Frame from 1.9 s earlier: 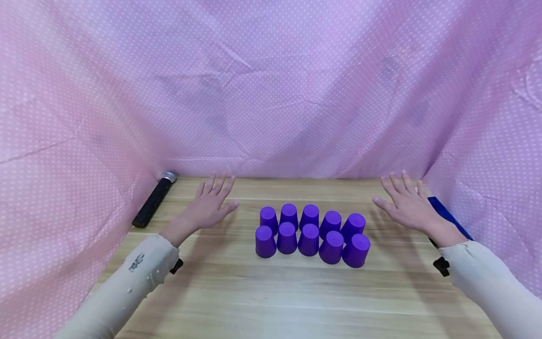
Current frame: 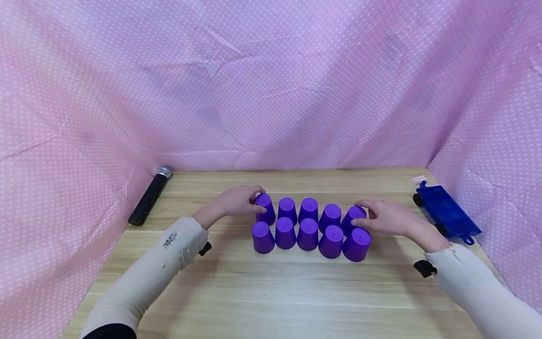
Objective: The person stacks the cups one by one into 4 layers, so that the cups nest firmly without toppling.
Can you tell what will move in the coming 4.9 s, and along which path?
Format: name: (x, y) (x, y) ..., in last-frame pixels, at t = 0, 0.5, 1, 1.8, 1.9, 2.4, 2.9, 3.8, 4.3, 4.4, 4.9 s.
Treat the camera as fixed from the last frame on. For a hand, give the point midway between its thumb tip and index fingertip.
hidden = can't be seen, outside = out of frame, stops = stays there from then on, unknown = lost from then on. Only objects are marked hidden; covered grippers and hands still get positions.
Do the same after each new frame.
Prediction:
purple plastic cup: (265, 208) (270, 191) (292, 183) (296, 189) stops
purple plastic cup: (354, 218) (354, 218) (354, 218) (354, 218) (354, 218) (354, 218) (354, 219) (356, 208) (345, 193) (340, 192) (325, 186)
left hand: (263, 206) (270, 186) (294, 179) (297, 185) (297, 185) (298, 184) (299, 180) (287, 199) (286, 208) stops
right hand: (353, 216) (352, 217) (352, 218) (352, 221) (352, 221) (351, 220) (352, 221) (355, 206) (343, 190) (338, 187) (323, 180)

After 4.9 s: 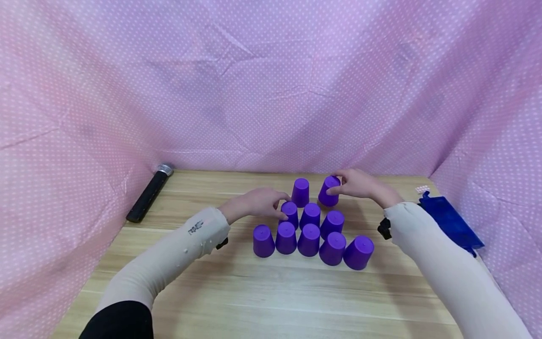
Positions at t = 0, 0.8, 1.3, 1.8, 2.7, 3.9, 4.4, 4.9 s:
purple plastic cup: (329, 191) (322, 194) stops
purple plastic cup: (289, 213) (289, 213) (289, 213) (289, 213) (289, 214) (281, 199) (280, 195) (281, 195)
left hand: (288, 212) (289, 212) (289, 213) (289, 212) (288, 213) (280, 195) (280, 190) (280, 190)
right hand: (328, 185) (319, 189) (319, 190) (318, 190) (317, 190) (332, 214) (331, 222) (331, 222)

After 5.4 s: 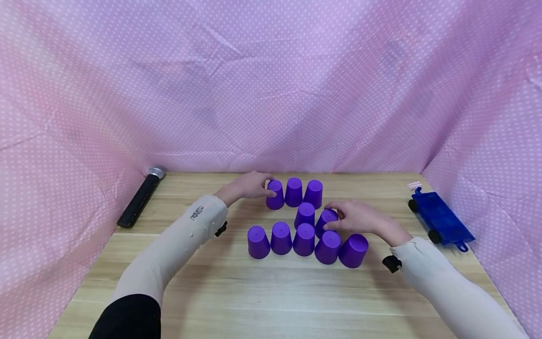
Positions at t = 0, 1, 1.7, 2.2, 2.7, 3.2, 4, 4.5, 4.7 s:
purple plastic cup: (327, 220) (327, 220) (327, 221) (334, 215) (336, 205) (336, 200) stops
left hand: (273, 190) (273, 188) (300, 205) (305, 212) (306, 214) (306, 213) (306, 214) (306, 213) (302, 206)
right hand: (323, 221) (325, 224) (325, 224) (333, 213) (334, 201) (334, 196) stops

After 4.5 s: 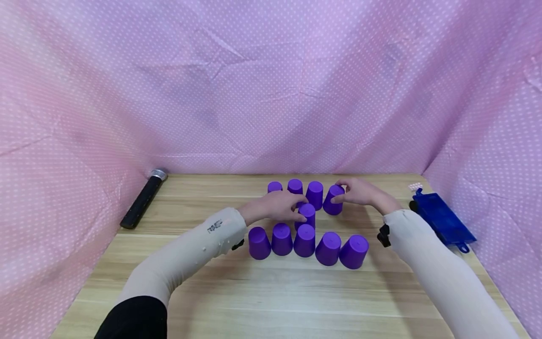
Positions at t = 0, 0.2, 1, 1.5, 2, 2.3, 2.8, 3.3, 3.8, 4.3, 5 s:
purple plastic cup: (306, 216) (302, 212) (282, 177) stops
purple plastic cup: (354, 251) (354, 251) (354, 251) (354, 251) (354, 251) (353, 251) (353, 250) (353, 249) (355, 235) (345, 199) (331, 178)
left hand: (306, 213) (302, 207) (278, 171) (279, 168) (279, 168) (280, 168) (280, 169) (280, 167) (259, 181) (258, 215) (255, 237)
right hand: (332, 194) (332, 195) (356, 202) (352, 237) (350, 247) (351, 249) (352, 251) (352, 249) (353, 235) (343, 198) (330, 175)

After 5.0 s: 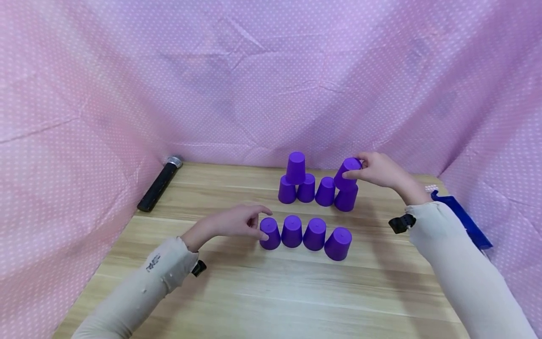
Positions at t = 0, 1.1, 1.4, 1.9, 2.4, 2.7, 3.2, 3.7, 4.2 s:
purple plastic cup: (269, 234) (269, 234) (269, 234) (269, 234) (269, 234) (269, 234) (267, 230) (265, 219) (275, 197)
left hand: (267, 228) (269, 232) (269, 233) (269, 234) (269, 234) (269, 234) (266, 228) (264, 217) (274, 195)
right hand: (346, 171) (344, 171) (343, 171) (341, 169) (341, 169) (341, 169) (357, 161) (357, 206) (338, 240)

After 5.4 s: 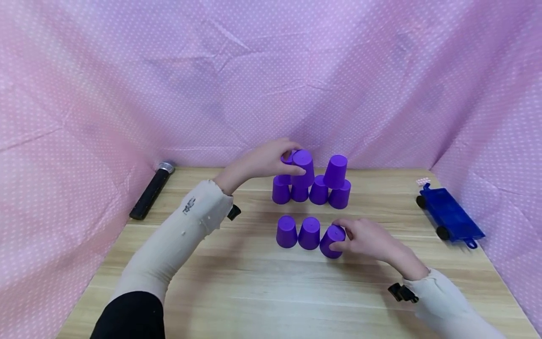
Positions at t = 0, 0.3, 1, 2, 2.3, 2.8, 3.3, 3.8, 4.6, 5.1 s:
purple plastic cup: (302, 169) (307, 163) (313, 163) stops
left hand: (304, 163) (308, 156) (316, 156) (317, 159) (317, 159) (317, 159) (316, 159) (314, 159) (314, 159) (300, 194)

